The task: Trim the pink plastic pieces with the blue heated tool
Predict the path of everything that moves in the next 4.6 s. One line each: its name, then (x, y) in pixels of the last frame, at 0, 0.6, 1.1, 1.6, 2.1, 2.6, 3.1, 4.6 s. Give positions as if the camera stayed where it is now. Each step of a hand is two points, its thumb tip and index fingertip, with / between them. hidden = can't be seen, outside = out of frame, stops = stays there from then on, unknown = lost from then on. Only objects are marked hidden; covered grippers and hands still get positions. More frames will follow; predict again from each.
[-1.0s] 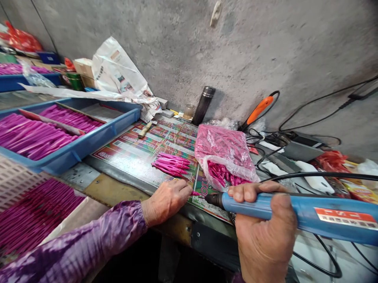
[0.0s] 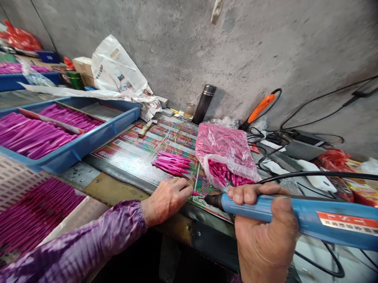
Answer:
blue electric tool: (300, 215) (298, 212) (299, 213) (299, 213) (298, 213) (300, 217) (287, 212) (293, 206)
left hand: (189, 191)/(189, 195) (192, 193)/(185, 201) (189, 193)/(191, 196) (191, 195)/(190, 198) (192, 194)/(193, 196) (192, 192)/(192, 193) (189, 188)/(189, 190) (199, 199)/(196, 201)
right hand: (278, 193)/(262, 194) (281, 191)/(261, 190) (280, 191)/(262, 191) (283, 192)/(262, 191) (279, 192)/(260, 191) (293, 198)/(271, 196) (265, 190)/(253, 191) (314, 189)/(281, 191)

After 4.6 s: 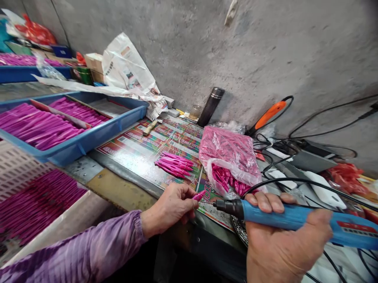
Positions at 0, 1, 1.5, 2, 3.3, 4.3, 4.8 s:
blue electric tool: (301, 220) (289, 214) (287, 214) (287, 211) (296, 223) outside outside
pink plastic piece: (196, 198) (195, 199) (195, 200) (189, 209) (194, 205) (167, 240) (160, 256)
left hand: (201, 204)/(197, 205) (199, 204)/(198, 203) (199, 205)/(198, 205) (200, 205)/(197, 202) (198, 208)/(194, 213) (180, 246)/(173, 249) (176, 249)/(169, 250)
right hand: (328, 206)/(288, 204) (316, 203)/(283, 201) (311, 203)/(282, 203) (308, 200)/(277, 200) (304, 209)/(280, 209) outside/(256, 257) outside/(234, 263)

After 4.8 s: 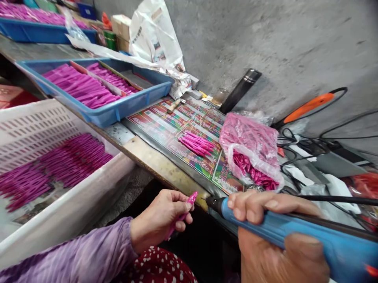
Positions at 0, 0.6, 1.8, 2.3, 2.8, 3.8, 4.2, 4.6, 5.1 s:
blue electric tool: (301, 234) (278, 226) (267, 212) (260, 203) (251, 201) (246, 196) (287, 222) (335, 218) (327, 211)
pink plastic piece: (185, 211) (190, 201) (190, 199) (190, 198) (190, 198) (189, 198) (189, 205) (167, 150) (148, 133)
left hand: (200, 208)/(191, 208) (200, 204)/(191, 208) (193, 205)/(193, 208) (195, 204)/(193, 208) (195, 204)/(192, 208) (194, 204)/(193, 209) (192, 210)/(194, 210) (163, 152)/(163, 155) (173, 141)/(176, 143)
right hand: (306, 227)/(274, 214) (297, 226)/(267, 211) (289, 234)/(255, 212) (243, 186)/(241, 191) (250, 188)/(239, 189) (235, 180)/(230, 181) (322, 229)/(273, 205) (299, 196)/(283, 192) (296, 188)/(278, 188)

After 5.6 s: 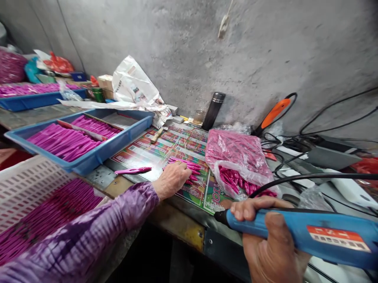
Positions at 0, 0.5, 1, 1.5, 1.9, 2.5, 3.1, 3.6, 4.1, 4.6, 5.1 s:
blue electric tool: (301, 230) (291, 204) (269, 183) (269, 184) (279, 192) (285, 218) (294, 223) (297, 228) (303, 233) (309, 236) (309, 240)
pink plastic piece: hidden hidden (184, 172) (184, 192) (195, 202) (196, 207) (198, 207) (199, 208) (199, 210) (200, 210) (198, 207)
left hand: (186, 175)/(186, 177) (186, 181)/(185, 182) (182, 175)/(183, 175) (185, 194)/(191, 194) (190, 201)/(193, 205) (194, 204)/(189, 215) (196, 207)/(195, 208) (197, 206)/(193, 210) (195, 210)/(194, 212) (194, 211)/(195, 212) (194, 208)/(193, 210)
right hand: (273, 212)/(261, 207) (254, 184)/(252, 187) (234, 166)/(241, 173) (237, 168)/(242, 176) (246, 175)/(247, 180) (302, 205)/(270, 201) (306, 212)/(270, 204) (317, 214)/(280, 209) (302, 212)/(278, 211) (300, 212)/(279, 212) (300, 216)/(280, 217)

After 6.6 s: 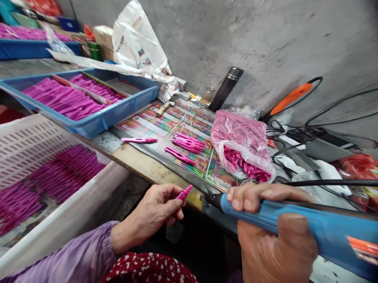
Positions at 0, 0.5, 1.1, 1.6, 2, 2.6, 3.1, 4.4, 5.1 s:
blue electric tool: (301, 223) (281, 224) (263, 221) (250, 204) (250, 197) (237, 197) (240, 188) (281, 196) (285, 180)
pink plastic piece: (181, 197) (178, 218) (185, 203) (186, 201) (185, 202) (186, 201) (185, 201) (140, 144) (140, 144)
pink plastic piece: (180, 156) (180, 156) (180, 156) (180, 156) (180, 156) (180, 156) (180, 156) (187, 160) (190, 156)
left hand: (193, 198)/(186, 203) (194, 209)/(187, 212) (193, 206)/(188, 210) (194, 206)/(189, 212) (192, 206)/(189, 211) (193, 206)/(188, 211) (191, 206)/(188, 211) (184, 158)/(184, 159) (190, 160)/(191, 159)
right hand: (286, 204)/(270, 201) (271, 215)/(255, 205) (276, 220)/(251, 207) (242, 194)/(234, 195) (252, 190)/(232, 187) (240, 190)/(228, 186) (217, 181)/(212, 183) (269, 185)/(254, 183) (257, 163)/(252, 165)

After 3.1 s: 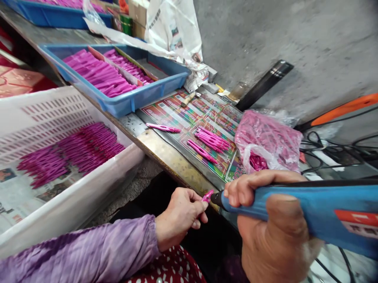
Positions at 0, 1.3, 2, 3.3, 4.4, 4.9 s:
blue electric tool: (307, 208) (356, 228) (348, 207) (376, 223) outside outside
pink plastic piece: (206, 199) (163, 131) stops
pink plastic piece: (202, 152) (210, 156) (217, 153) (231, 179) (233, 180) (235, 183)
left hand: (207, 203)/(205, 209) (205, 154)/(204, 155) (212, 157)/(214, 157) (220, 176)/(216, 178) (222, 176)/(217, 178) (222, 178)/(218, 181)
right hand: (274, 192)/(256, 191) (342, 211)/(310, 203) (311, 179)/(298, 179) (360, 195)/(332, 195) outside/(345, 202) outside/(347, 206)

